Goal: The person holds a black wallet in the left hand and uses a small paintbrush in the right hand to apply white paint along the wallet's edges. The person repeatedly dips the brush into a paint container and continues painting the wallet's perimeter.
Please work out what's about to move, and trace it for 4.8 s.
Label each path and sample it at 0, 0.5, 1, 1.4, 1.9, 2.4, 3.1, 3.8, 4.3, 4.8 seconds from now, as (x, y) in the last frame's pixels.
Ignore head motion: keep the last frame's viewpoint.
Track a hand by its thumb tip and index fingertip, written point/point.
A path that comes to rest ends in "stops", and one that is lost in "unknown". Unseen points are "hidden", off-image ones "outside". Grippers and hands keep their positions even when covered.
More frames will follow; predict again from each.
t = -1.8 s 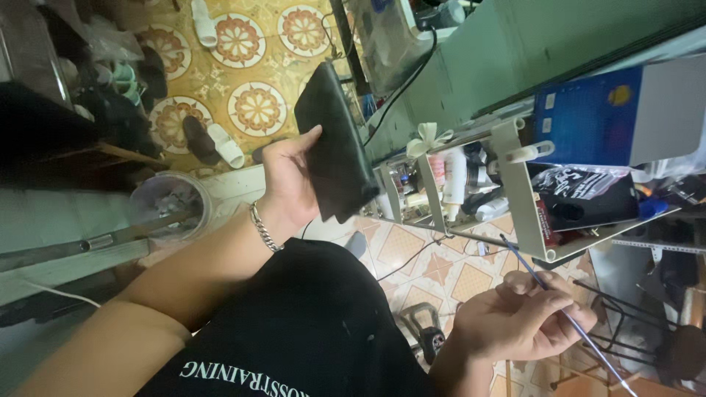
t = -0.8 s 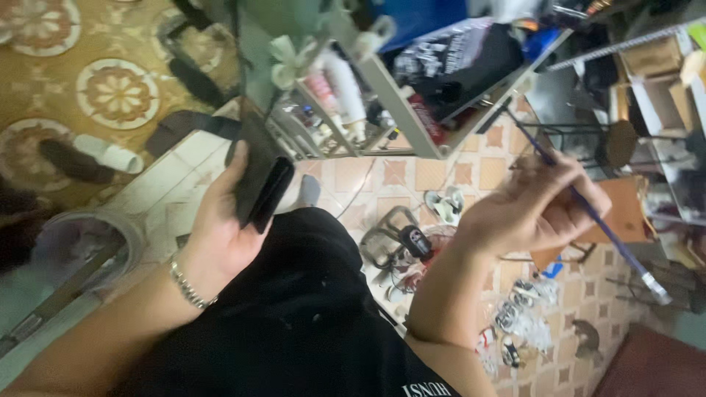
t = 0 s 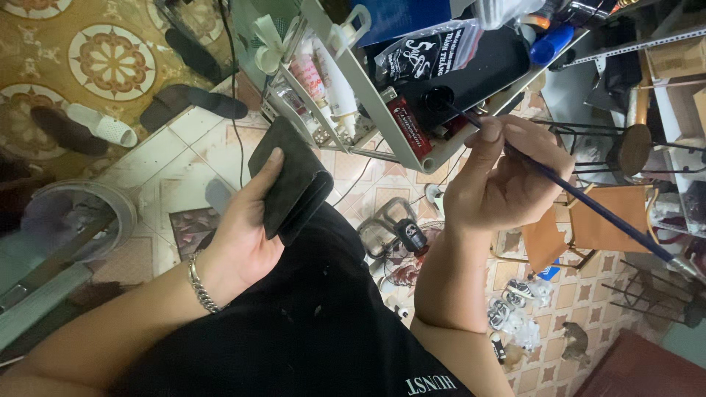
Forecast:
black checkered wallet: (291, 180) (289, 175) (302, 166) (304, 166) (299, 172) stops
thin blue paintbrush: (568, 187) (570, 180) (524, 205) (449, 209) (441, 218) (439, 221) (446, 232) (446, 233) (447, 224) (452, 225)
left hand: (279, 154)/(301, 160) (275, 148)/(296, 151) (285, 142)/(306, 143) (288, 147)/(304, 143) (282, 150)/(302, 147) (283, 152)/(303, 150) (280, 151)/(297, 145) (280, 151)/(297, 144) (280, 155)/(297, 148) (279, 157)/(301, 152)
right hand: (498, 127)/(510, 138) (534, 136)/(538, 148) (516, 188)/(507, 197) (444, 199)/(447, 207) (432, 206)/(439, 213) (423, 207)/(436, 218) (424, 218)/(437, 229) (425, 219)/(438, 230) (438, 212)/(452, 211) (443, 215)/(453, 215)

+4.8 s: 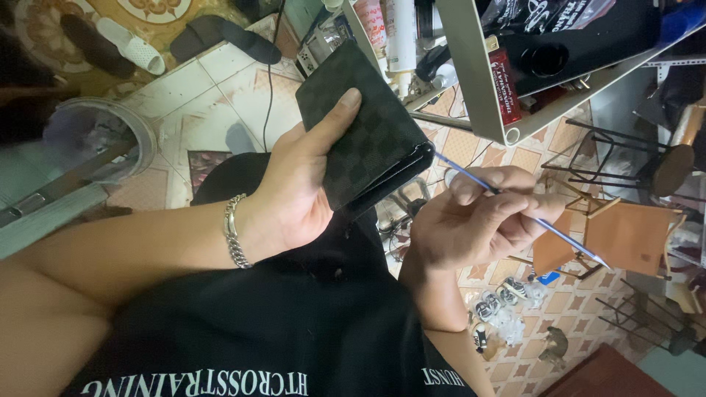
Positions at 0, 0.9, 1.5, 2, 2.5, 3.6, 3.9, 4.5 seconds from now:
thin blue paintbrush: (523, 211) (678, 208) (683, 185) (549, 196) (530, 203) (531, 201) (534, 201) (529, 191)
left hand: (352, 100)/(369, 100) (346, 96)/(365, 109) (349, 96)/(365, 106) (358, 91)/(379, 99) (357, 94)/(378, 103) (358, 99)/(382, 112) stops
right hand: (516, 198)/(525, 199) (651, 147)/(665, 153) (645, 115)/(652, 126) (555, 192)/(566, 187) (523, 191)/(532, 194) (522, 193)/(535, 190) (524, 188)/(534, 192) (528, 185)/(539, 184)

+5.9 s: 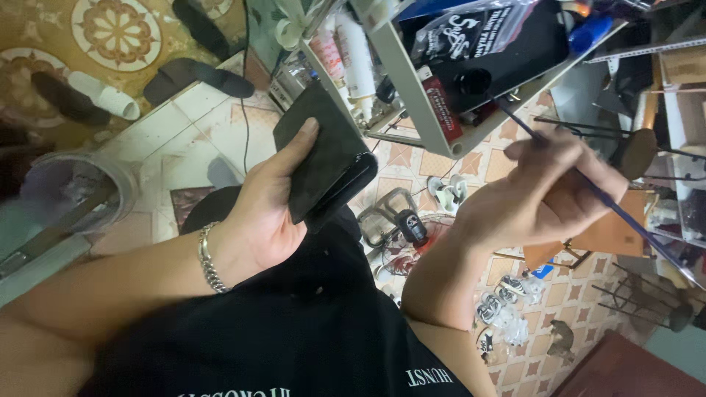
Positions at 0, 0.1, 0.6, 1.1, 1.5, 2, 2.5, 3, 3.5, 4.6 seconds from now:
black checkered wallet: (325, 152) (327, 152) (333, 160) (332, 161) (336, 164) (335, 165) (338, 168) (332, 165) (329, 165) (335, 163)
thin blue paintbrush: (596, 191) (578, 193) (494, 180) (492, 177) (498, 179) (501, 177) (500, 175) (574, 187) (600, 182) (571, 174)
left hand: (314, 125)/(334, 134) (315, 125)/(335, 136) (321, 130)/(344, 140) (318, 135)/(340, 142) (324, 137)/(344, 145) (323, 140)/(344, 147) (325, 141)/(348, 151) (321, 139)/(342, 151) stops
right hand: (567, 144)/(570, 156) (558, 170)/(563, 170) (484, 172)/(495, 173) (480, 170)/(493, 169) (486, 172)/(505, 163) (486, 171)/(505, 161) (485, 167)/(498, 166) (558, 163)/(557, 163) (538, 115)/(548, 130) (558, 162)/(564, 156)

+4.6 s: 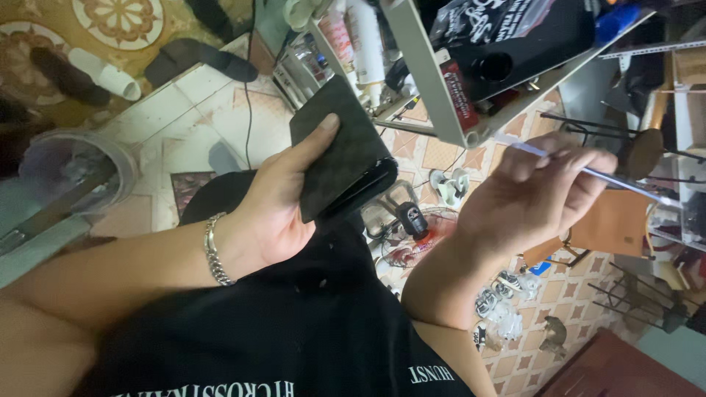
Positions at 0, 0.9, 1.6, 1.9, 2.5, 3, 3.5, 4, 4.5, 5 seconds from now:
thin blue paintbrush: (590, 171) (532, 177) (534, 175) (532, 174) (530, 167) (530, 170) (521, 174) stops
right hand: (577, 157)/(584, 151) (508, 166)/(523, 166) (522, 169)/(550, 156) (515, 165)/(532, 157) (517, 160)/(541, 149) (511, 163)/(523, 159) (504, 167)/(519, 163) (508, 166)/(526, 155) stops

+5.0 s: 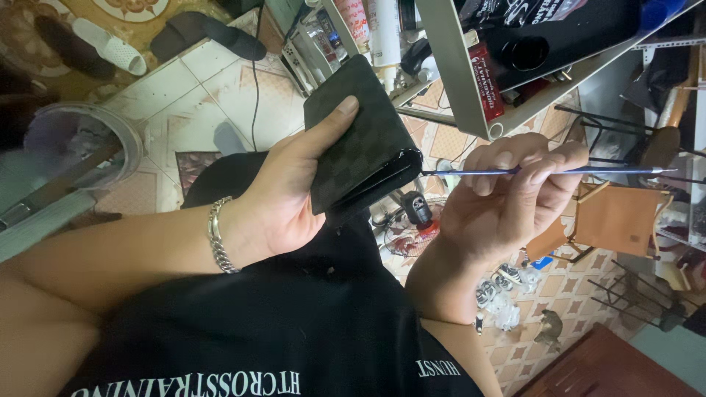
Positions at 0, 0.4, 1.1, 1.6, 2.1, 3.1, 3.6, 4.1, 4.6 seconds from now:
thin blue paintbrush: (548, 171) (549, 172) (619, 182) (665, 200) (644, 187) (530, 188) (535, 187) (547, 197) (545, 214)
left hand: (351, 106)/(369, 115) (351, 107)/(371, 117) (340, 103)/(367, 115) (329, 95)/(360, 108) (327, 94)/(359, 109) (336, 104)/(371, 126) stops
right hand: (538, 161)/(554, 154) (541, 163)/(558, 152) (612, 168)/(620, 169) (640, 139)/(639, 155) (607, 111)/(607, 129) (535, 183)/(545, 172) (534, 183)/(547, 174) (553, 192)/(561, 176) (553, 212)/(566, 195)

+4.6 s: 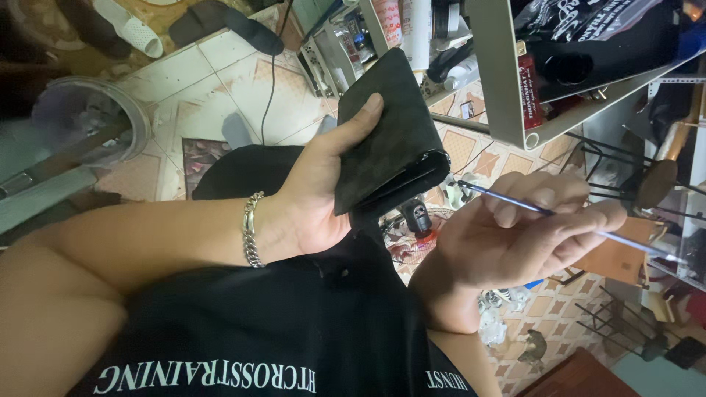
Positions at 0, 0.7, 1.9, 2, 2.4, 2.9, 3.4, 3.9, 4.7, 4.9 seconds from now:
black checkered wallet: (390, 135) (379, 119) (376, 109) (376, 109) (377, 108) (377, 108) (379, 111) (372, 113) stops
thin blue paintbrush: (571, 222) (543, 210) (549, 232) (552, 235) (552, 243) (555, 240) (556, 240) (656, 213) outside outside
left hand: (378, 99)/(403, 120) (359, 89)/(375, 88) (360, 83)/(372, 75) (360, 83)/(370, 72) (360, 82)/(373, 76) (361, 84)/(373, 73) (363, 85)/(375, 77) (354, 79)/(379, 90) (362, 74)/(380, 81) (357, 76)/(378, 77)
right hand: (579, 221)/(596, 204) (551, 204)/(546, 217) (542, 220)/(549, 226) (543, 222)/(551, 228) (539, 223)/(545, 242) (544, 224)/(548, 241) (542, 219)/(550, 237) (654, 191)/(656, 197) (642, 105)/(651, 119) (655, 111)/(663, 126)

